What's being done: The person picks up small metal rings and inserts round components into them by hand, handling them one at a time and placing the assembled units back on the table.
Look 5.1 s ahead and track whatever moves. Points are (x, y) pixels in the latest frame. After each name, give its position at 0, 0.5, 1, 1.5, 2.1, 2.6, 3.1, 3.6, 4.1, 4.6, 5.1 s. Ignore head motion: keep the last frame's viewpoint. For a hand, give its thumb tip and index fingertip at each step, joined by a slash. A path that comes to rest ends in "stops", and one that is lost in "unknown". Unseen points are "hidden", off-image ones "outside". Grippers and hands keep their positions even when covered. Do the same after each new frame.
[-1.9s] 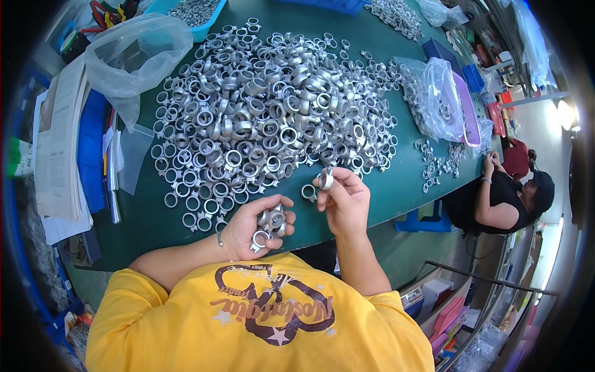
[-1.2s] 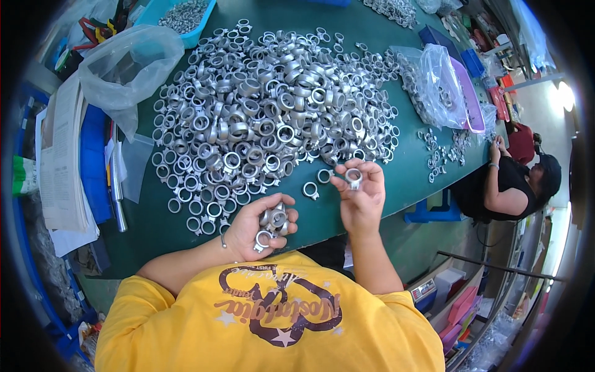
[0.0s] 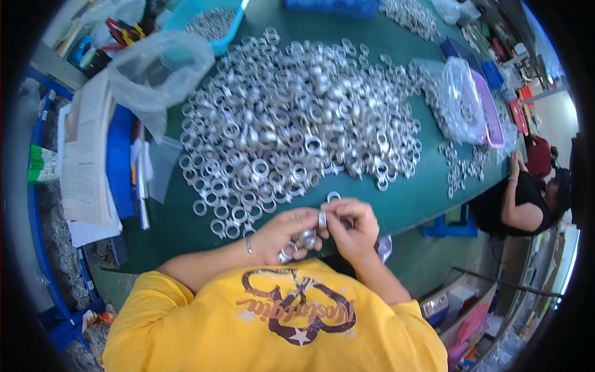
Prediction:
handful of silver metal rings: (299, 244) (301, 222) (297, 233) (296, 234) (299, 234) (300, 225) (300, 227) (297, 225) (298, 229) (294, 217) (294, 220)
silver metal ring: (322, 219) (320, 211) (336, 215) (372, 209) hidden hidden hidden hidden hidden hidden hidden
silver metal ring: hidden hidden hidden hidden (324, 211) (321, 218) (324, 226) (370, 212) hidden hidden hidden
silver metal ring: hidden hidden hidden hidden (357, 177) (357, 177) (357, 177) (357, 177) (326, 214) (311, 221) (317, 221)
left hand: (314, 215)/(323, 224) (316, 217)/(319, 213) (311, 214)/(311, 213) (309, 212)/(308, 213) (314, 212)/(318, 213) (320, 232)/(318, 224) (320, 235)/(319, 227) (319, 228)/(316, 222) (317, 217)/(319, 215) (312, 223)/(315, 215) (314, 227)/(315, 217)
right hand: (327, 216)/(337, 211) (315, 219)/(321, 205) (337, 211)/(343, 199) (376, 195)/(371, 188) (327, 220)/(328, 206) (325, 221)/(322, 214) (330, 219)/(332, 214) (368, 198)/(367, 188) (332, 209)/(329, 202) (311, 233)/(320, 219) (322, 226)/(327, 217)

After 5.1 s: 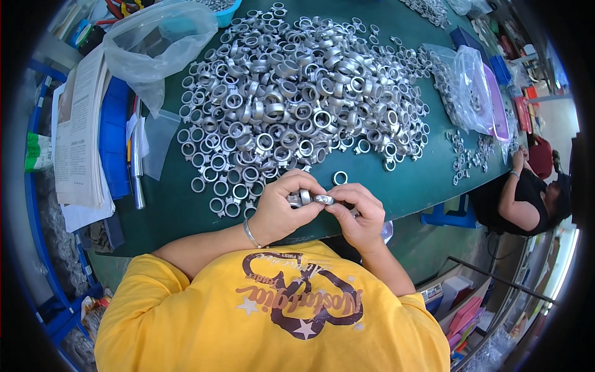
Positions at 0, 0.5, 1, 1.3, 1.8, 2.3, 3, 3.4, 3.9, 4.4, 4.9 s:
handful of silver metal rings: (298, 198) (301, 199) (320, 204) (362, 216) (375, 232) hidden hidden hidden hidden hidden hidden
silver metal ring: (340, 178) (340, 178) (340, 178) (340, 178) (340, 178) (342, 181) (343, 176) (343, 176) (343, 176) (351, 183) (365, 190)
left hand: (318, 206)/(320, 195) (322, 209)/(322, 196) (340, 201)/(339, 195) (362, 207)/(364, 203) (333, 170)/(334, 167) (336, 190)/(347, 181) (339, 199)/(347, 190) (334, 202)/(340, 194) (330, 196)/(335, 189) (315, 175)/(320, 169) (310, 172)/(319, 161)
right hand: (327, 205)/(333, 195) (334, 200)/(332, 189) (341, 179)/(321, 173) (368, 188)/(355, 182) (390, 227)/(380, 221) (392, 184)/(400, 180) (368, 209)/(374, 199) (371, 196)/(368, 188) (375, 198)/(381, 187) (355, 177)/(352, 170) (366, 188)/(353, 183)

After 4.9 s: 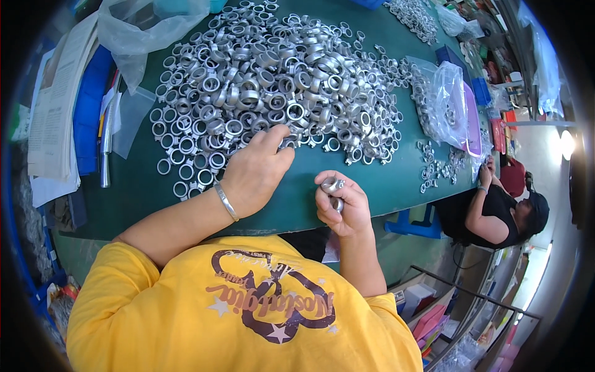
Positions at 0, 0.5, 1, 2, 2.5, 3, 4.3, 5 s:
silver metal ring: (333, 144) (333, 144) (333, 143) (315, 175) (321, 179) (317, 181) hidden hidden
silver metal ring: (288, 143) (289, 143) (286, 163) (288, 164) (289, 164) (289, 164) (263, 147) (290, 183)
left hand: (278, 164)/(288, 154) (281, 162)/(289, 153) (280, 172)/(282, 168) (297, 189)/(297, 173) (289, 177)/(284, 166) (285, 171)/(282, 162) (268, 147)/(275, 131) (278, 189)/(282, 177)
right hand: (333, 186)/(320, 179) (333, 184)/(324, 179) (333, 156)/(335, 151) (323, 182)/(315, 162) (324, 179)/(317, 167) (320, 179)/(313, 171) (308, 166)/(310, 165) (294, 180)/(309, 172)

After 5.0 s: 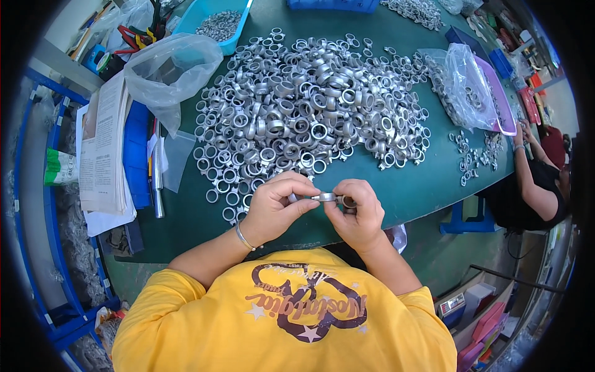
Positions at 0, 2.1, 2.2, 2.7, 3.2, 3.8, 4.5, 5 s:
silver metal ring: hidden (318, 195) (316, 196) (315, 198) (317, 198) (295, 216) hidden hidden
silver metal ring: hidden hidden hidden hidden hidden hidden (331, 142) (326, 163)
left hand: (315, 204)/(317, 193) (309, 202)/(307, 190) (309, 200)/(308, 189) (310, 201)/(308, 191) (309, 208)/(306, 198) (294, 179)/(321, 200) (304, 197)/(314, 204) (303, 196)/(313, 204)
right hand: (329, 194)/(339, 184) (319, 199)/(320, 189) (317, 201)/(321, 189) (316, 203)/(322, 192) (323, 201)/(326, 192) (359, 156)/(357, 152) (335, 138)/(336, 133) (330, 160)/(329, 152)

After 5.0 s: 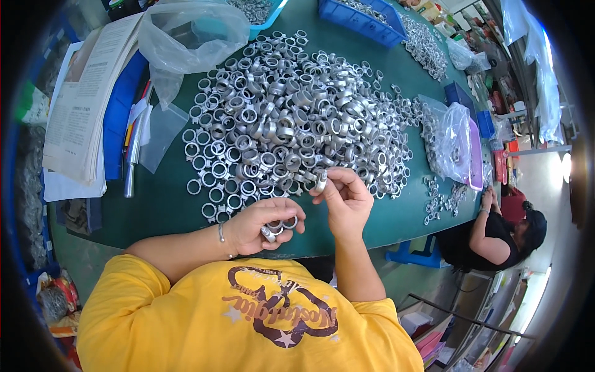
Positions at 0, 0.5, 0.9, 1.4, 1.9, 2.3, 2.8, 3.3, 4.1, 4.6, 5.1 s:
silver metal ring: (321, 181) (317, 186) (331, 174) (325, 181) (328, 199) (325, 205) (331, 204) hidden hidden hidden hidden
silver metal ring: hidden hidden hidden (304, 170) (325, 180) (326, 185) (337, 186) hidden hidden hidden hidden
silver metal ring: hidden hidden hidden hidden hidden hidden hidden (308, 160) (324, 167) (349, 164) hidden
left hand: (292, 208)/(299, 217) (291, 209)/(299, 217) (293, 208)/(300, 216) (293, 210)/(301, 216) (291, 210)/(298, 216) (290, 208)/(298, 217) (290, 211)/(298, 217) (290, 209)/(297, 214) (285, 212)/(296, 217) (287, 213)/(295, 218) (291, 222)/(299, 226)
right hand: (325, 180)/(327, 172) (323, 185)/(327, 179) (336, 182)/(344, 170) (308, 168)/(309, 159) (325, 180)/(308, 168) (325, 184)/(307, 172) (337, 185)/(327, 172) (306, 167)/(312, 161) (321, 165)/(305, 160) (350, 166)/(339, 147) (305, 161)/(309, 158)

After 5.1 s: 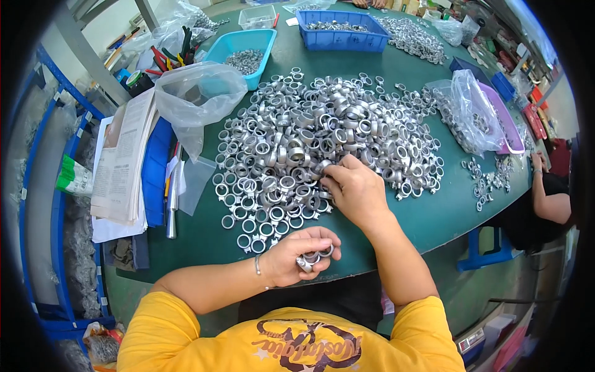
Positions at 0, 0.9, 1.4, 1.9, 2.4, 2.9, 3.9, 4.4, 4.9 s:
small bunch of silver metal rings: (313, 257) (309, 263) (308, 262) (306, 260) (279, 221) (406, 273) hidden hidden hidden
silver metal ring: (324, 170) (334, 228) (366, 226) (345, 236) (322, 235) hidden hidden hidden hidden
silver metal ring: hidden hidden hidden hidden hidden hidden (311, 192) (339, 221) (344, 230)
left hand: (325, 240)/(335, 242) (322, 245)/(331, 252) (318, 243)/(330, 251) (318, 242)/(329, 250) (300, 220)/(302, 213) (330, 294)/(333, 292) (332, 277)/(332, 274) (331, 276)/(331, 273) (331, 266)/(327, 259)
right hand: (329, 179)/(332, 176) (332, 232)/(334, 228) (382, 222)/(355, 210) (352, 243)/(343, 220) (336, 231)/(321, 220) (423, 260)/(418, 249) (319, 203)/(318, 191) (336, 229)/(355, 211) (350, 239)/(344, 216)

